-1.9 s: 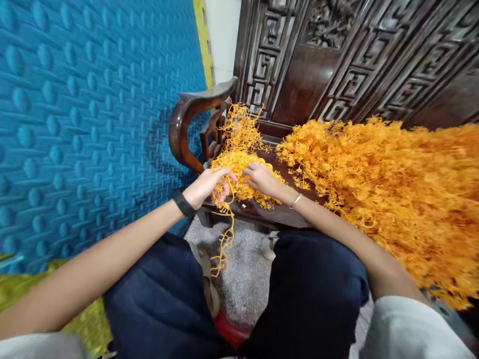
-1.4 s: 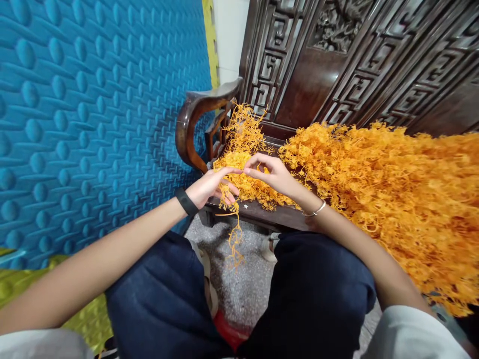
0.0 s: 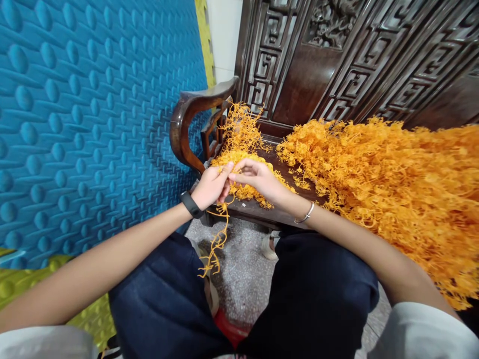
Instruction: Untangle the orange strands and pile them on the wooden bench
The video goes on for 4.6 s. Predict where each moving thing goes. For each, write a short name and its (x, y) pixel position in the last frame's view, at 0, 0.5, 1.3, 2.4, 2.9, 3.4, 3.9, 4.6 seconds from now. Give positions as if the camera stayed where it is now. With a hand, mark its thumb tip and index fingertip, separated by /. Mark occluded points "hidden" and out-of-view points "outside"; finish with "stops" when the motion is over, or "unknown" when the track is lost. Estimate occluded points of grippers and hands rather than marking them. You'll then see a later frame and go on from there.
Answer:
bare orange plastic strand: (222, 225) (204, 237) (216, 220) (206, 223) (208, 213) (199, 210) (211, 208) (211, 162)
left hand: (236, 164)/(232, 185) (219, 168)/(218, 188) (221, 161)/(228, 177) (240, 180)/(232, 184) (242, 169)/(230, 176) (217, 175)/(206, 181) (221, 162)/(217, 175) (231, 169)/(223, 157)
right hand: (231, 177)/(237, 174) (273, 158)/(276, 160) (252, 182)/(247, 179) (238, 182)/(245, 182) (238, 167)/(248, 171) (264, 166)/(266, 163) (252, 169)/(251, 170) (219, 198)/(233, 185)

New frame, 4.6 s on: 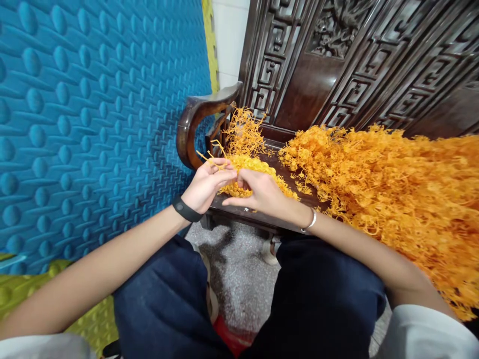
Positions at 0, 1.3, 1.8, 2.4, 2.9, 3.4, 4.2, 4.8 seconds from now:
bare orange plastic strand: (217, 167) (218, 220) (217, 223) (213, 234) (209, 222) (271, 63) (250, 109) hidden
left hand: (238, 174)/(229, 163) (247, 193)/(240, 205) (235, 192)/(225, 205) (226, 176)/(226, 182) (219, 166)/(222, 165) (267, 59)/(267, 65) (258, 114)/(245, 104) (279, 100)/(264, 71)
right hand: (225, 203)/(239, 190) (249, 186)/(256, 186) (283, 169)/(287, 170) (257, 181)/(257, 181) (254, 181)/(254, 179) (278, 174)/(272, 164) (278, 201)/(271, 203) (309, 166)/(304, 169)

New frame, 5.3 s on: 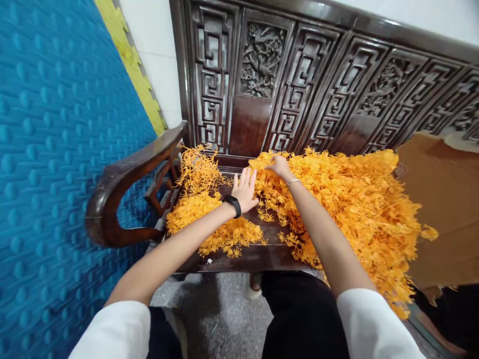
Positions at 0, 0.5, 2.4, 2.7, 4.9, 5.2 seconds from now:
leafy orange plastic strand: (263, 162) (292, 133) (314, 146) (234, 258) (220, 286) (235, 260)
left hand: (258, 199)/(255, 172) (287, 192)/(269, 166) unknown
right hand: (267, 169)/(269, 163) (296, 117)/(297, 118) (380, 70)/(348, 84) unknown

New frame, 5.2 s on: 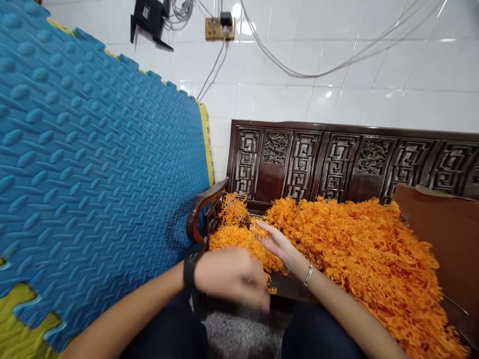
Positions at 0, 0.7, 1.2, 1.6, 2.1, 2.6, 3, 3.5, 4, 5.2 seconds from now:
leafy orange plastic strand: (259, 244) (229, 265) (226, 271) (242, 269) (231, 267) (226, 270) (226, 268) (222, 270) (219, 257) (230, 212)
left hand: (265, 243)/(263, 249) (252, 227)/(248, 232) (249, 242)/(243, 245) (243, 247)/(242, 246) (244, 237)/(239, 245) (242, 235)/(236, 243) (235, 229)/(230, 236) (229, 235)/(227, 242) (219, 224)/(219, 229) (228, 195)/(228, 199)
right hand: (257, 224)/(255, 222) (255, 225)/(254, 219) (255, 239)/(253, 235) (243, 245)/(240, 240) (240, 231)/(242, 233) (240, 226)/(244, 230) (237, 219)/(239, 220) (246, 228)/(247, 226) (249, 236)/(251, 233) (249, 239)/(247, 242)

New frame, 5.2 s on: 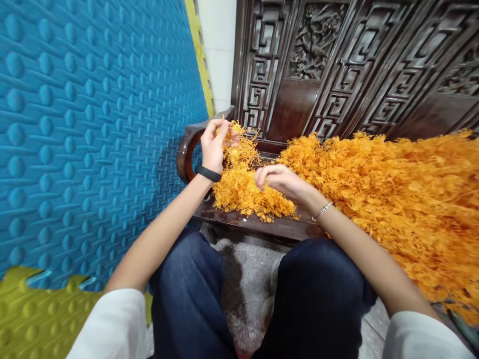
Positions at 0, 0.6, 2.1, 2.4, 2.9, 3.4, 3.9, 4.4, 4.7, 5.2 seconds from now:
leafy orange plastic strand: (234, 148) (237, 137) (239, 105) (239, 99) (243, 90) (212, 160) (223, 265) (235, 255) (222, 261) (230, 250)
left hand: (230, 118)/(230, 126) (232, 109)/(233, 118) (226, 67)/(233, 75) (225, 62)/(234, 68) (238, 42)/(239, 45) (223, 76)/(230, 90) (250, 241)/(244, 247) (231, 259)/(231, 263) (233, 253)/(233, 256) (237, 248)/(236, 252)
right hand: (260, 185)/(258, 188) (231, 211)/(230, 217) (228, 207)/(227, 209) (230, 206)/(228, 210) (232, 203)/(229, 206) (268, 174)/(262, 174) (286, 187)/(283, 187) (272, 186)/(270, 186) (257, 193)/(254, 194) (253, 188)/(250, 190)

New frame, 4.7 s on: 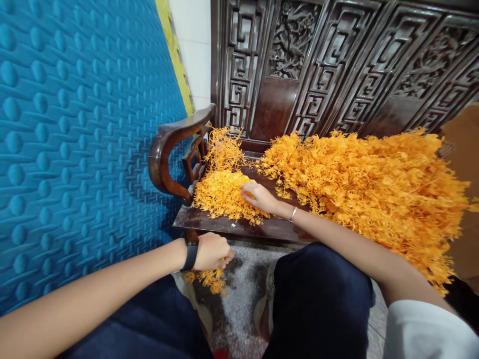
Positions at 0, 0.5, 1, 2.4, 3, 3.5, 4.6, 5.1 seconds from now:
leafy orange plastic strand: (211, 277) (220, 263) (220, 255) (208, 242) (205, 235) (205, 236) (213, 238) (214, 239)
left hand: (223, 265)/(224, 268) (227, 259)/(226, 263) (228, 252)/(227, 252) (214, 211)/(220, 209) (217, 197)/(212, 201) (216, 184)/(213, 187) (231, 204)/(221, 194) (240, 205)/(229, 199)
right hand: (245, 196)/(242, 197) (240, 190)/(237, 192) (240, 189)/(239, 189) (254, 183)/(249, 181) (219, 197)/(223, 197) (219, 180)/(222, 182) (236, 181)/(233, 183) (228, 193)/(232, 193)

